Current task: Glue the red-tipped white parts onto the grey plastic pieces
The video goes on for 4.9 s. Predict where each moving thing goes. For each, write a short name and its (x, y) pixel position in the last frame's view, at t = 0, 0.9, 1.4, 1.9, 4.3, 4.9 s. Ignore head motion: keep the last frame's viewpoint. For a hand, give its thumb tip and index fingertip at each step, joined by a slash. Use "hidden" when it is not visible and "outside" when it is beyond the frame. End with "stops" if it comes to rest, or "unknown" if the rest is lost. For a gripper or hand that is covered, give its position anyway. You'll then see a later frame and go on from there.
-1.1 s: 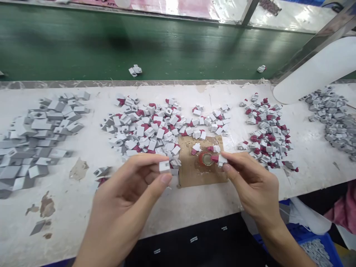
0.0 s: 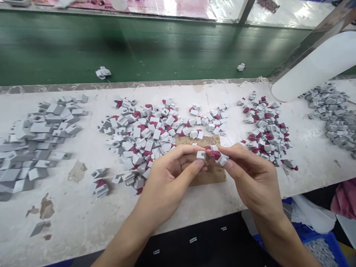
red-tipped white part: (220, 157) (217, 150) (183, 73) (164, 56) stops
grey plastic piece: (201, 155) (206, 150) hidden hidden (106, 76) (106, 76)
red-tipped white part: (241, 67) (241, 67) (215, 65) (211, 65) (226, 162) (226, 165)
grey plastic piece: hidden hidden hidden hidden (159, 167) (211, 164)
left hand: (208, 158)/(212, 151) (208, 159)/(219, 156) (179, 77)/(180, 78) (202, 83)/(206, 73) (167, 174)/(161, 164) (220, 169)/(221, 165)
right hand: (222, 160)/(219, 149) (220, 159)/(212, 146) (213, 67)/(206, 58) (209, 61)/(209, 57) (232, 160)/(228, 155) (230, 164)/(228, 159)

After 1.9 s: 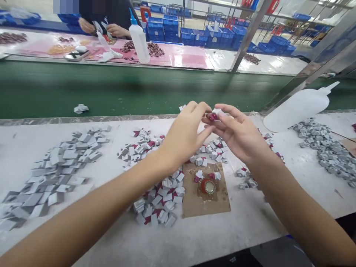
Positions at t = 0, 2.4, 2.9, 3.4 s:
red-tipped white part: (215, 114) (231, 191) (231, 194) (226, 196)
grey plastic piece: hidden (172, 195) (218, 193) (217, 195)
left hand: (208, 124)/(212, 119) (179, 201)/(174, 191) (226, 198)/(227, 194) (226, 200)/(228, 197)
right hand: (214, 114)/(213, 108) (235, 190)/(232, 185) (234, 193)/(232, 188) (226, 195)/(225, 192)

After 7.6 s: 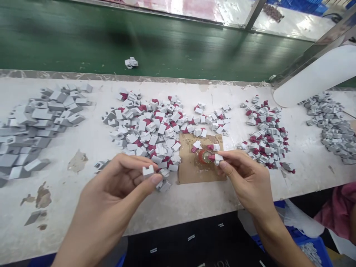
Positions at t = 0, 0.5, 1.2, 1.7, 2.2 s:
red-tipped white part: (216, 158) (216, 159) (227, 158) (223, 159) (221, 160)
grey plastic piece: (148, 171) (164, 167) (206, 158) (208, 158) (211, 159)
left hand: (162, 173)/(148, 170) (177, 171)/(165, 162) (214, 159)/(214, 156) (215, 161)/(217, 157) (217, 162)/(219, 159)
right hand: (221, 160)/(216, 156) (220, 160)/(215, 156) (229, 157)/(227, 150) (225, 158)/(223, 151) (223, 160)/(221, 154)

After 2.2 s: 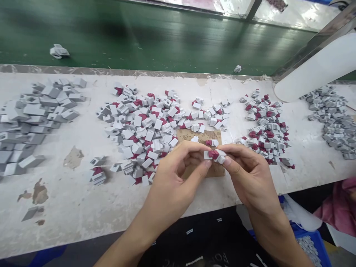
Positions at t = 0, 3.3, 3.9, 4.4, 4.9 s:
red-tipped white part: (218, 156) (72, 24) stops
grey plastic piece: (207, 155) (75, 31) stops
red-tipped white part: (238, 69) (213, 154) (223, 153) (214, 159) (172, 118)
grey plastic piece: hidden hidden (201, 154) (204, 155) (164, 117)
right hand: (219, 155)/(218, 149) (218, 158)/(212, 153) (224, 155)/(223, 148) (214, 162)/(211, 154) (211, 93)/(205, 83)

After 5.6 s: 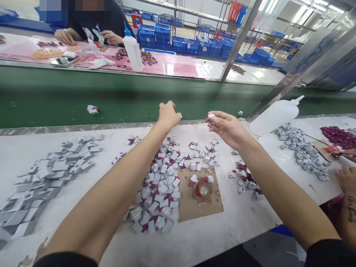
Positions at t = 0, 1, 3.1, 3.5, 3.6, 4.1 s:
red-tipped white part: (180, 116) (120, 140) stops
red-tipped white part: (210, 119) (216, 245) (212, 199) (216, 202) (219, 202) (221, 202)
grey plastic piece: hidden hidden hidden (154, 211) (184, 203) (210, 197)
left hand: (183, 115)/(183, 110) (176, 243)/(177, 231) unknown
right hand: (209, 116)/(208, 116) (221, 235)/(216, 225) (218, 197)/(212, 194) (220, 196)/(217, 190) (222, 195)/(220, 187) (221, 197)/(220, 190)

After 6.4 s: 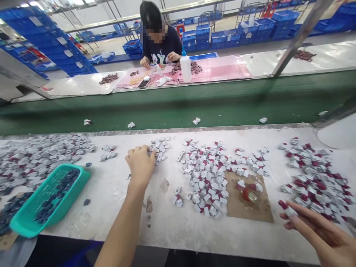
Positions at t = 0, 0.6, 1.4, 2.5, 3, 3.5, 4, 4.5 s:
red-tipped white part: (288, 209) (277, 195) (278, 183) (268, 180) (213, 122) (217, 119) (209, 120) (209, 120)
grey plastic piece: hidden (222, 195) (245, 177) (256, 181) (205, 123) stops
red-tipped white part: (263, 119) (263, 119) (263, 119) (263, 119) (263, 119) (257, 142) (285, 204) (280, 197)
left hand: (153, 149)/(152, 151) (220, 192)/(213, 189) (240, 180)/(238, 179) (256, 187)/(261, 188) (207, 126)/(205, 125) (212, 119)/(213, 119) (167, 146)/(166, 141) (170, 141)/(168, 142)
right hand: (284, 209)/(282, 201) (271, 196)/(265, 191) (274, 190)/(272, 182) (258, 186)/(253, 180) (220, 126)/(212, 119) (250, 144)/(246, 139) (285, 215)/(277, 200) (274, 206)/(273, 198)

